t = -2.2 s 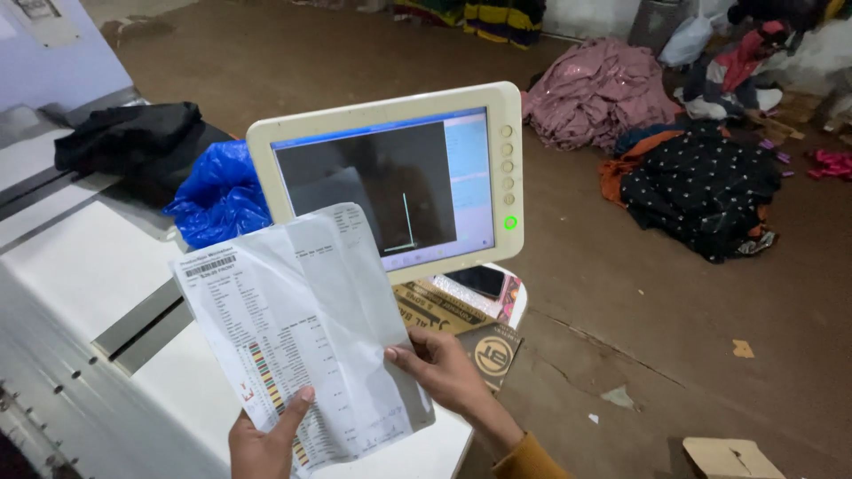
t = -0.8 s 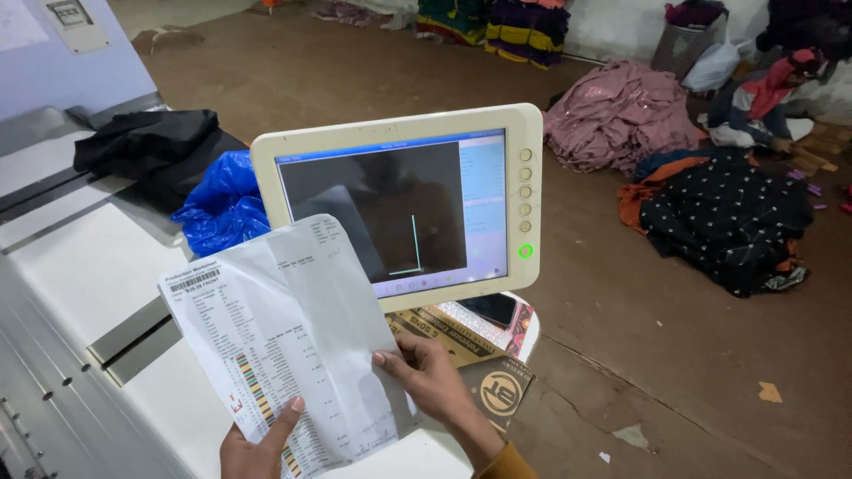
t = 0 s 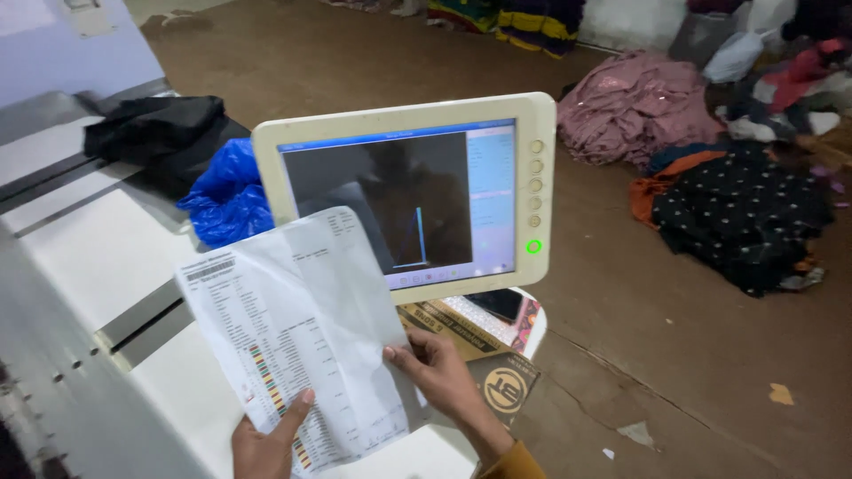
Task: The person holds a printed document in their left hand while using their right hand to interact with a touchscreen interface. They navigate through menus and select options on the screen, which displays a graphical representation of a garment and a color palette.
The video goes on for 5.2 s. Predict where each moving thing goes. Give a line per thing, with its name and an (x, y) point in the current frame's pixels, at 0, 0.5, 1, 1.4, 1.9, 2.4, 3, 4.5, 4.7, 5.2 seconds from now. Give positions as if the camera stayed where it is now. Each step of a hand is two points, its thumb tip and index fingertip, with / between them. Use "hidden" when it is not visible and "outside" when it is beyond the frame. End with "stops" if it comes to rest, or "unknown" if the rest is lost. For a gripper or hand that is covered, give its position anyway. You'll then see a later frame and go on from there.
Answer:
white printed worksheet: (304, 338) (232, 356) (238, 362) (252, 362) (257, 360) (255, 363) stops
left hand: (311, 393)/(295, 380) (250, 404)/(228, 408) (249, 412)/(231, 416) (254, 414)/(239, 407) (260, 413)/(246, 405) stops
right hand: (386, 352)/(389, 361) (398, 344)/(395, 304) (380, 335)/(381, 284) (382, 336)/(387, 286) (386, 347)/(389, 290) (387, 348)/(385, 290) (390, 356)/(386, 294) (393, 367)/(386, 296) stops

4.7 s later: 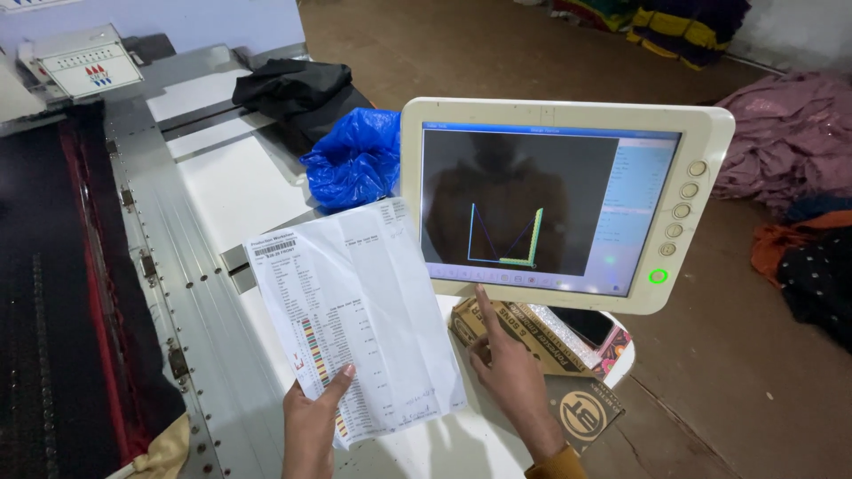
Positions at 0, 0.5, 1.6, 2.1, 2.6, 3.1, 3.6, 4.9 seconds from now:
right hand: (475, 357)/(483, 286) (476, 358)/(482, 287) (475, 359)/(483, 287) (473, 353)/(483, 285) (472, 351)/(484, 287) (475, 338)/(483, 275) (473, 346)/(486, 282) (472, 347)/(485, 284)

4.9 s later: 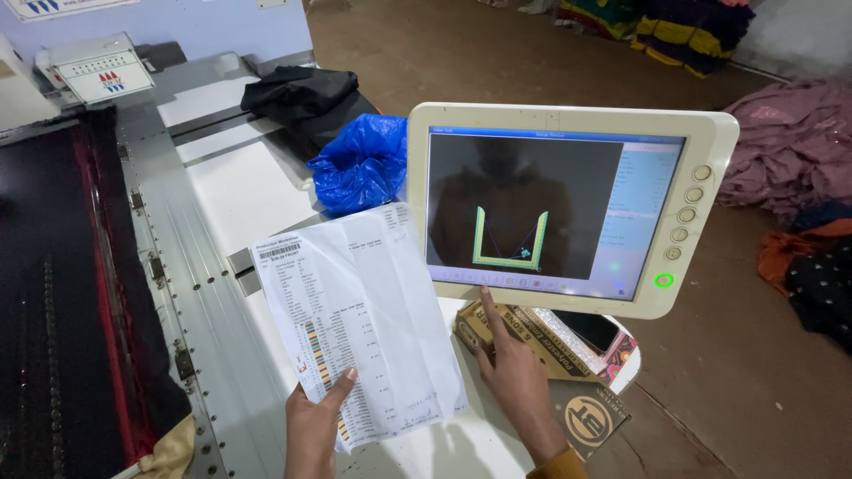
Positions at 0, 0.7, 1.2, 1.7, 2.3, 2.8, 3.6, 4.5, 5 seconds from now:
right hand: (476, 350)/(490, 287) (481, 350)/(491, 288) (495, 336)/(504, 282) (482, 336)/(491, 283) (479, 339)/(489, 283) (478, 346)/(487, 286) (477, 344)/(487, 286) (469, 338)/(478, 280) (460, 337)/(464, 282)

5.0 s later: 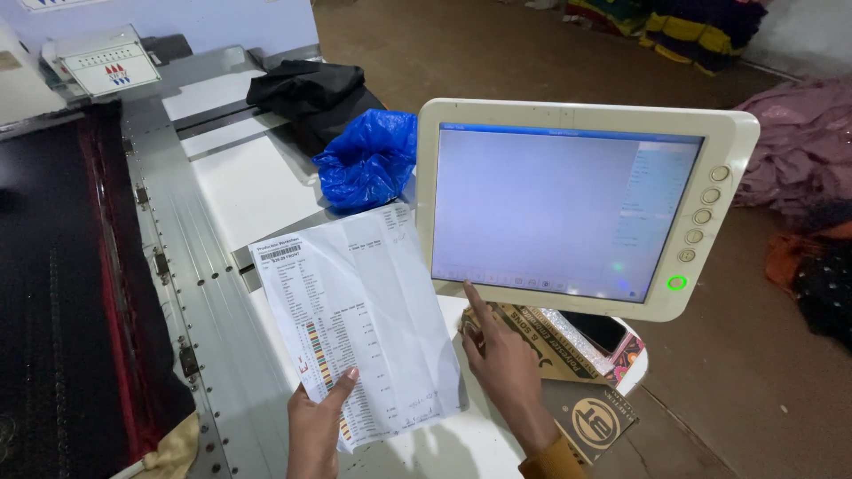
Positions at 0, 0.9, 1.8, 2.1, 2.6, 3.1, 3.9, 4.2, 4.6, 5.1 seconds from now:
right hand: (467, 336)/(472, 280) (486, 341)/(496, 287) (484, 347)/(495, 286) (482, 345)/(494, 287) (483, 346)/(497, 287) (485, 335)/(498, 277) (482, 345)/(495, 285) (481, 347)/(496, 284) (486, 340)/(497, 281) (496, 335)/(509, 279)

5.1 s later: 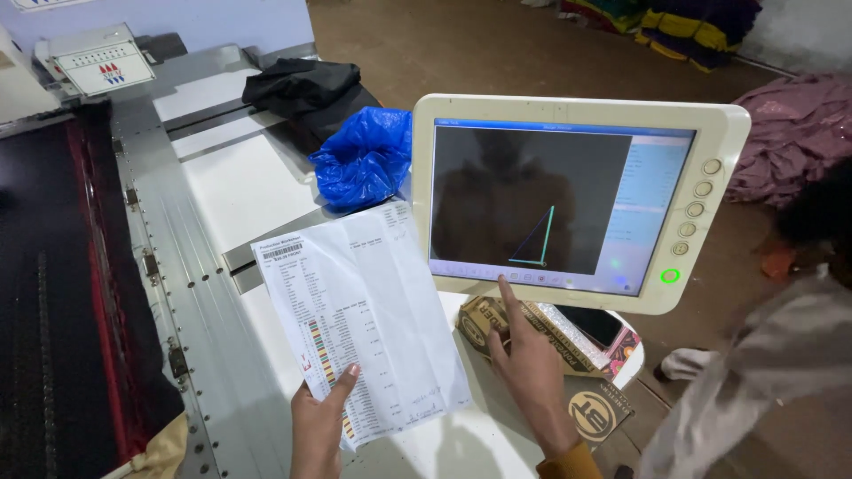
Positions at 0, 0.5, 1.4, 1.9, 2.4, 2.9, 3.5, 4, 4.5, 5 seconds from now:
right hand: (494, 331)/(506, 276) (483, 333)/(494, 275) (483, 338)/(491, 281) (484, 337)/(489, 281) (485, 340)/(490, 282) (485, 330)/(493, 274) (491, 335)/(497, 280) (488, 340)/(496, 283) (492, 334)/(506, 280) (481, 330)/(490, 276)

